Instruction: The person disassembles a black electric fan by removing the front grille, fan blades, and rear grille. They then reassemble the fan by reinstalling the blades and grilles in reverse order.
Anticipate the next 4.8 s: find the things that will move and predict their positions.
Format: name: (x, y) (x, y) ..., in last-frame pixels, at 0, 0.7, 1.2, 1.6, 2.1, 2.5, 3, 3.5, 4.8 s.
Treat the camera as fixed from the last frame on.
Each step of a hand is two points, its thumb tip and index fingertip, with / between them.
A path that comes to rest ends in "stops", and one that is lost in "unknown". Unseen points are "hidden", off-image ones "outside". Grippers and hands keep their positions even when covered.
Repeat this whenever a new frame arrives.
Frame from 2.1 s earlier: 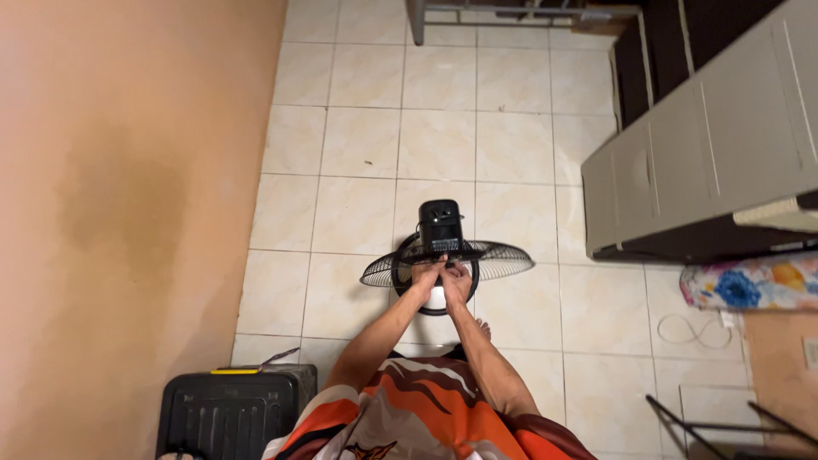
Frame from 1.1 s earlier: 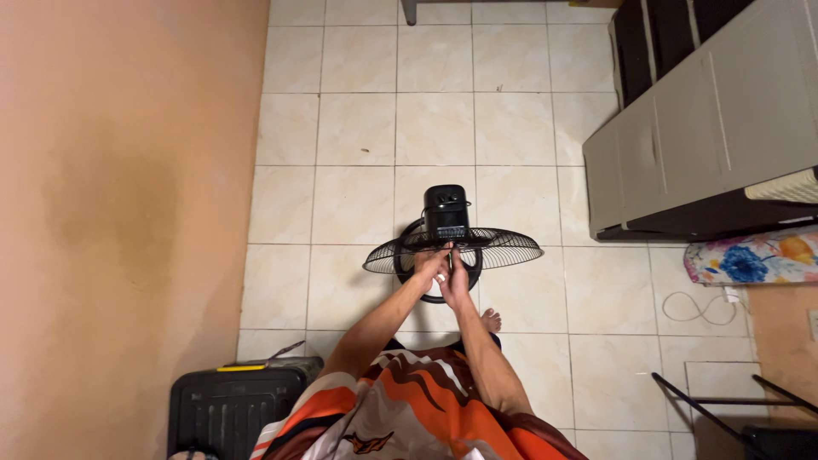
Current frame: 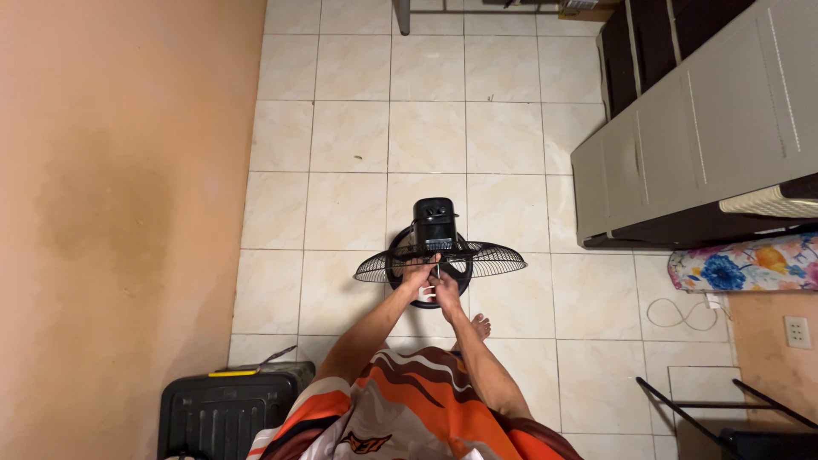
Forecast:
right hand: (426, 272)/(427, 264) (454, 264)/(445, 261) (452, 261)/(453, 256) (455, 258)/(450, 253) (449, 260)/(447, 257) (450, 256)/(434, 257) (440, 260)/(432, 265) (431, 259)/(442, 263) (438, 262)/(446, 262)

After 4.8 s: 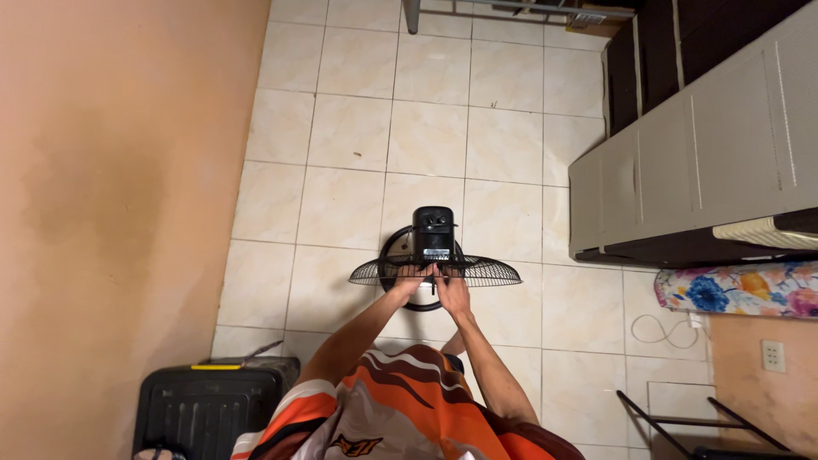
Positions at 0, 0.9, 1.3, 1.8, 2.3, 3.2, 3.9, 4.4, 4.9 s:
left hand: (439, 261)/(432, 262) (442, 264)/(440, 277) (437, 266)/(435, 260) (435, 260)/(430, 268) (434, 269)/(433, 267) (443, 266)/(429, 268) (534, 337)/(537, 323) outside outside
right hand: (436, 269)/(443, 268) (442, 271)/(430, 269) (433, 268)/(447, 270) (435, 260)/(434, 262) (433, 261)/(442, 261) (437, 267)/(429, 278) (552, 330)/(544, 315) outside outside

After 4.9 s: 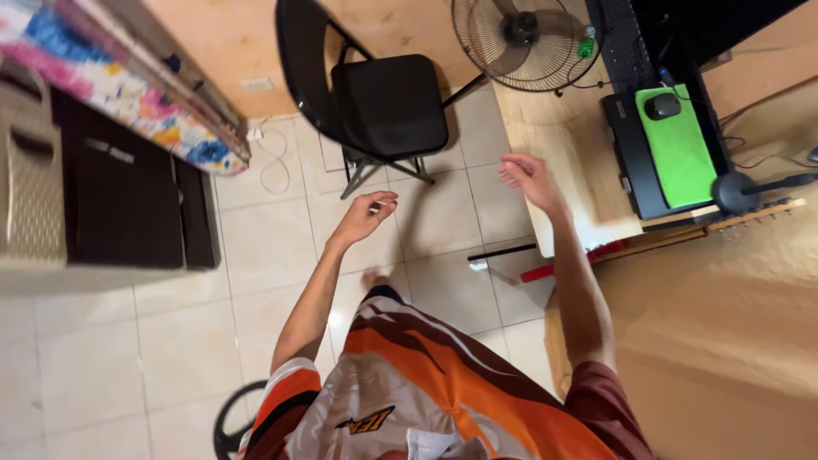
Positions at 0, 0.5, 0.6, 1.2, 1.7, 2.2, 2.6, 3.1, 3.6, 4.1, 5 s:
translucent three-blade fan propeller: (518, 32) (518, 32) (518, 32) (444, 26) (441, 17) (427, 18) outside (111, 354) outside outside outside
black blade cap knob: (520, 26) (520, 26) (520, 26) outside outside outside outside (180, 263) outside outside outside
left hand: (394, 205)/(396, 198) (384, 106)/(384, 101) (383, 103)/(384, 99) (393, 73)/(393, 72) (393, 66)/(391, 64) (417, 47)/(418, 50) (330, 32)/(316, 20) (149, 349)/(102, 353) outside outside outside
right hand: (509, 164)/(502, 159) (459, 50)/(475, 24) (445, 49)/(463, 21) (430, 51)/(439, 17) (436, 42)/(436, 19) (426, 48)/(417, 19) (346, 22)/outside (193, 198)/(173, 216) outside outside outside

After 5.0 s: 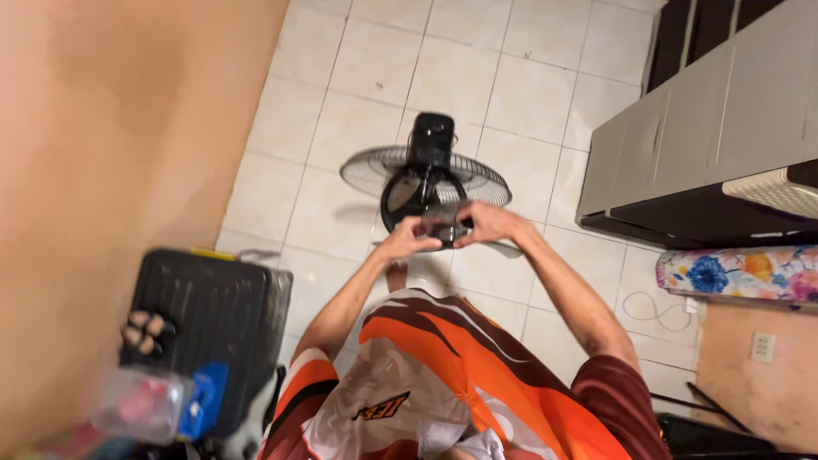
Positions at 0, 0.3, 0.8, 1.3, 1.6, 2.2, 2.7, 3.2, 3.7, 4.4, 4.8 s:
translucent three-blade fan propeller: (445, 226) (439, 225) (430, 218) (431, 208) (430, 209) (430, 209) (433, 205) stops
left hand: (439, 245)/(445, 225) (433, 240)/(444, 220) (428, 201)/(429, 198) (443, 198)/(439, 199) (442, 199)/(439, 200) (441, 198)/(440, 200) (440, 196)/(444, 198) (445, 187)/(445, 191) (442, 187)/(447, 194) (440, 191)/(442, 192) (442, 184)/(440, 187)
right hand: (458, 250)/(459, 233) (450, 244)/(457, 230) (454, 233)/(455, 224) (444, 219)/(445, 203) (443, 218)/(442, 203) (439, 222)/(440, 204) (436, 218)/(439, 202) (437, 220)/(438, 204) (437, 218)/(437, 203) (436, 214)/(437, 195) (437, 213)/(438, 195)

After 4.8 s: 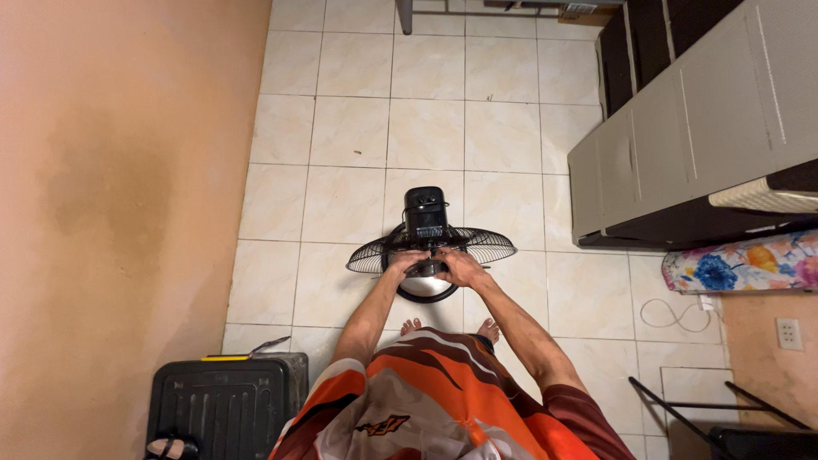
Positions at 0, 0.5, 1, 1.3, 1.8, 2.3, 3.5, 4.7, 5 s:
black blade cap knob: hidden hidden hidden hidden hidden (443, 261) (438, 282) (437, 278) (432, 278)
left hand: (436, 249)/(434, 251) (431, 251)/(432, 251) (439, 252)/(434, 254) (435, 252)/(437, 252) (421, 248)/(426, 248) (432, 275)/(434, 277) (437, 264)/(437, 266) (439, 282)/(437, 270) (435, 279)/(432, 265)

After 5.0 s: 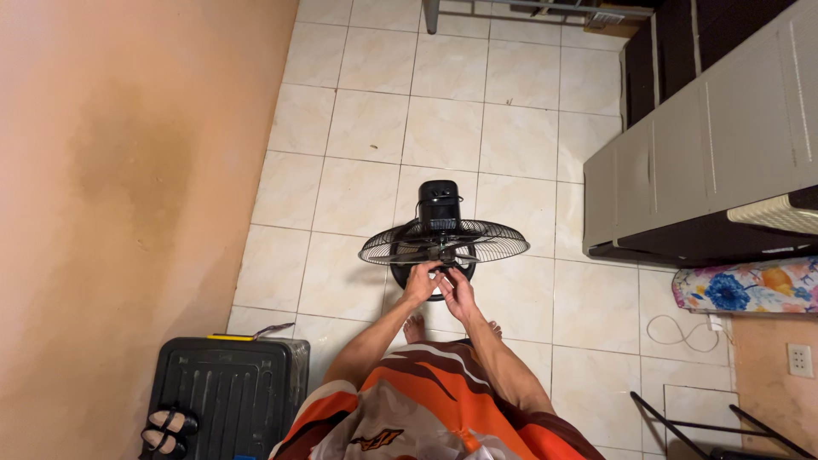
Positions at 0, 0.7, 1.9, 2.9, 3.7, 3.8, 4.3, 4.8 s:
left hand: (444, 272)/(442, 259) (440, 265)/(436, 265) (444, 268)/(438, 259) (444, 260)/(433, 261) (439, 254)/(444, 259) (433, 253)/(440, 259) (445, 257)/(435, 260) (439, 257)/(441, 257)

